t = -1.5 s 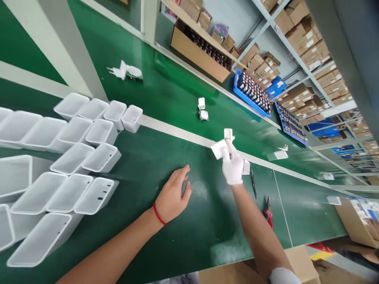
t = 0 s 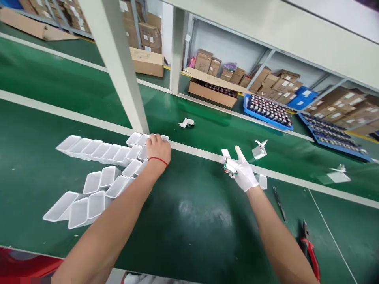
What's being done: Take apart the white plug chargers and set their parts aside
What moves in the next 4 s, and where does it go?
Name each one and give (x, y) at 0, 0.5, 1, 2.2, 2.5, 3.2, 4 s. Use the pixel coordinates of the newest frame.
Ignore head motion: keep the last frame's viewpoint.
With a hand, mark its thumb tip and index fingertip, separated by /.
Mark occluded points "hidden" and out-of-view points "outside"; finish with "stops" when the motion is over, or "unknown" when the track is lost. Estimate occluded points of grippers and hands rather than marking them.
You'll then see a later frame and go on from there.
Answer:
charger circuit board with wired white cap: (230, 167) (247, 193) (223, 186) (219, 181) (219, 183) (218, 181) (220, 187)
hollow white charger shell: (164, 140) (213, 194) (212, 197) (214, 203) stops
left hand: (175, 147)/(178, 146) (223, 206)/(224, 191) (222, 207)/(224, 189) stops
right hand: (237, 160)/(244, 150) (257, 199)/(254, 180) (228, 209)/(244, 176) (226, 207)/(233, 179) (225, 207)/(227, 184) (224, 203)/(228, 176) (228, 209)/(228, 193)

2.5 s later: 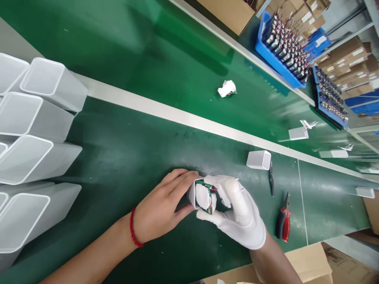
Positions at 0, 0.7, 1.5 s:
right hand: (211, 212)/(219, 183) (210, 208)/(225, 176) (216, 214)/(219, 197)

